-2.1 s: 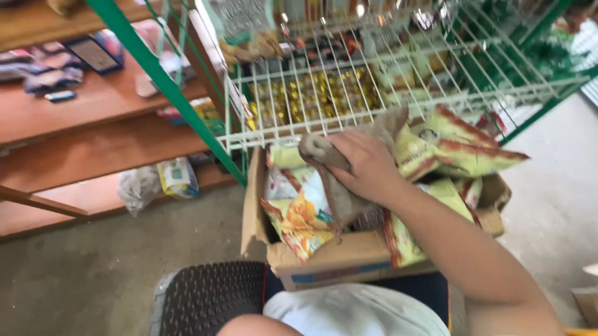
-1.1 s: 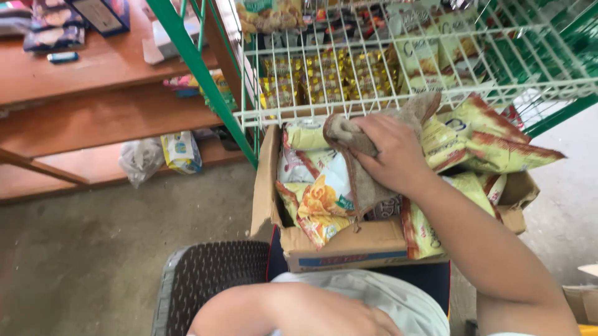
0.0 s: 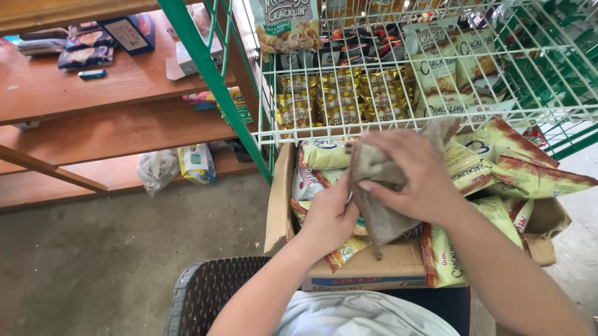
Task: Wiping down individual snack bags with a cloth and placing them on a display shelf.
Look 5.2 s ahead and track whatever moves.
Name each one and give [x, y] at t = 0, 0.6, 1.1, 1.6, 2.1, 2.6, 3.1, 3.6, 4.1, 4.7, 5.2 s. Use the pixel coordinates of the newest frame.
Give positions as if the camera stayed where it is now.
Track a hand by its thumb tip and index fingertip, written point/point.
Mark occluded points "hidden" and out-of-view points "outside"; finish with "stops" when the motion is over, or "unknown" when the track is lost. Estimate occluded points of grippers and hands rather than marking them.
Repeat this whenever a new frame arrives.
brown cloth: [388, 182] [457, 155] [400, 154] [450, 121] [477, 123] [505, 138] [426, 155] [431, 148] [432, 149] [423, 170] [419, 173]
pale blue Marty's Cracklin' snack bag: [353, 207] [373, 195] [366, 200] [387, 196] [385, 196] [364, 173] [364, 186] [377, 191] [374, 188] [359, 197] [359, 200]
left hand: [354, 200]/[360, 165] [352, 186]/[351, 159] [352, 192]/[356, 191] [356, 191]/[365, 190] [355, 190]/[363, 182] [323, 189]/[328, 173] [340, 184]/[339, 201] [353, 193]/[361, 171] [360, 206]/[318, 156] [363, 212]/[359, 195] [354, 226]/[341, 187]
right hand: [369, 178]/[374, 136] [491, 146]/[491, 107] [375, 181]/[389, 144] [451, 111]/[453, 116] [490, 113]/[489, 107] [545, 162]/[545, 109] [402, 154]/[415, 137] [422, 127]/[424, 129] [424, 143]/[426, 136] [409, 180]/[415, 166] [404, 184]/[409, 172]

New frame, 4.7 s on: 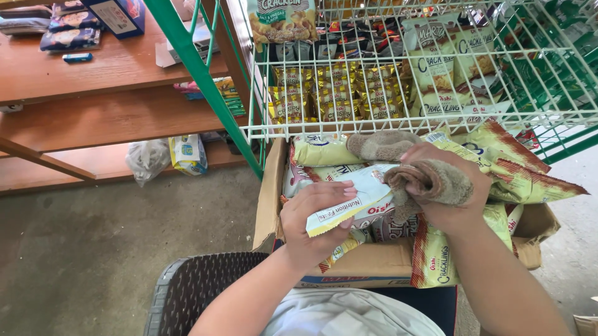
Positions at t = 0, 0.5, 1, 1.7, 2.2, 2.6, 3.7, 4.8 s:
brown cloth: [420, 173] [416, 175] [412, 176] [409, 177] [396, 183] [440, 186] [382, 215] [374, 231]
pale blue Marty's Cracklin' snack bag: [353, 198] [353, 201] [351, 201] [350, 200] [353, 192] [363, 189] stops
left hand: [357, 214]/[353, 196] [347, 229]/[335, 187] [332, 212]/[358, 203] [330, 211]/[358, 201] [338, 213]/[359, 198] [334, 208]/[355, 194] [334, 219]/[353, 201] [328, 221]/[362, 198]
right hand: [406, 182]/[413, 167] [401, 185]/[406, 173] [402, 182]/[403, 173] [393, 186]/[405, 167] [377, 191]/[389, 164] [433, 191]/[469, 176] [378, 199]/[376, 198] [366, 214]/[361, 215]

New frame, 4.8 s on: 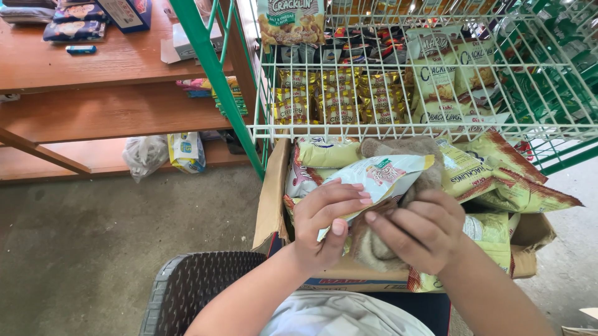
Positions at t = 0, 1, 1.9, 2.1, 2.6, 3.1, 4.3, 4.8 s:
brown cloth: [383, 233] [392, 228] [387, 227] [390, 226] [382, 228] [376, 238] stops
pale blue Marty's Cracklin' snack bag: [372, 187] [373, 186] [372, 188] [375, 185] [382, 183] [383, 184] [380, 182] [384, 179]
left hand: [338, 222]/[373, 199] [343, 224]/[375, 202] [333, 224]/[372, 196] [328, 226]/[379, 188] [338, 220]/[382, 195] [338, 221]/[375, 189] [308, 225]/[381, 186] [332, 229]/[383, 187]
right hand: [375, 217]/[370, 217] [394, 212]/[384, 209] [386, 216]/[376, 202] [386, 215]/[378, 199] [378, 214]/[373, 205] [372, 219]/[368, 214] [377, 232]/[359, 222] [373, 229]/[360, 218]

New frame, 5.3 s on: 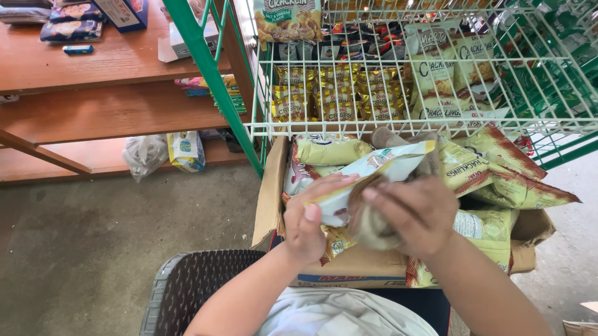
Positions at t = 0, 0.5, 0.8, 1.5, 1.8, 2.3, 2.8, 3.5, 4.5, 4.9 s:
brown cloth: [376, 213] [449, 164] [439, 164] [461, 164] [448, 164] [421, 162] [450, 198] [430, 183] [436, 165] [412, 167]
pale blue Marty's Cracklin' snack bag: [366, 179] [363, 198] [365, 188] [376, 191] [363, 187] [345, 186] [358, 198] [360, 192] [355, 182] [348, 180]
left hand: [308, 206]/[351, 179] [295, 200]/[325, 182] [370, 222]/[326, 171] [358, 204]/[359, 175] [357, 201]/[332, 171] [359, 209]/[362, 198] [381, 216]/[380, 212] [353, 204]/[362, 198] [351, 204]/[354, 195] [341, 206]/[342, 199]
right hand: [373, 211]/[371, 193] [438, 177]/[451, 126] [424, 170]/[433, 147] [475, 134]/[470, 135] [455, 156]/[459, 131] [391, 189]/[414, 142] [422, 219]/[436, 177] [417, 190]/[423, 160] [475, 148]/[449, 131] [408, 161]/[411, 150]

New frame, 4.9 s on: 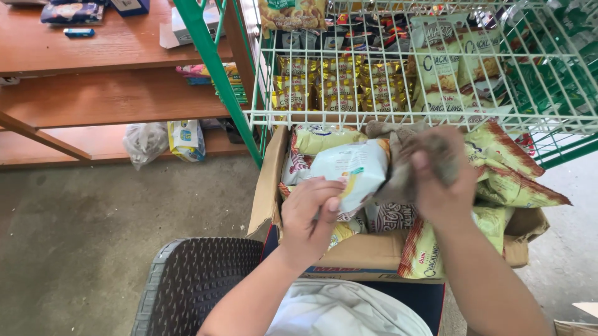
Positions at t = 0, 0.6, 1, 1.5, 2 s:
brown cloth: [416, 163] [445, 154] [427, 163] [422, 165] [344, 223]
pale blue Marty's Cracklin' snack bag: [350, 174] [305, 158] [356, 160] [362, 164] [357, 172]
left hand: [342, 200]/[343, 193] [248, 185]/[263, 172] [301, 184]/[310, 139] [336, 207]/[342, 141] [316, 216]/[329, 172]
right hand: [411, 157]/[415, 146] [504, 151]/[476, 117] [458, 145]/[435, 118] [441, 146]/[451, 126] [330, 207]/[316, 192]

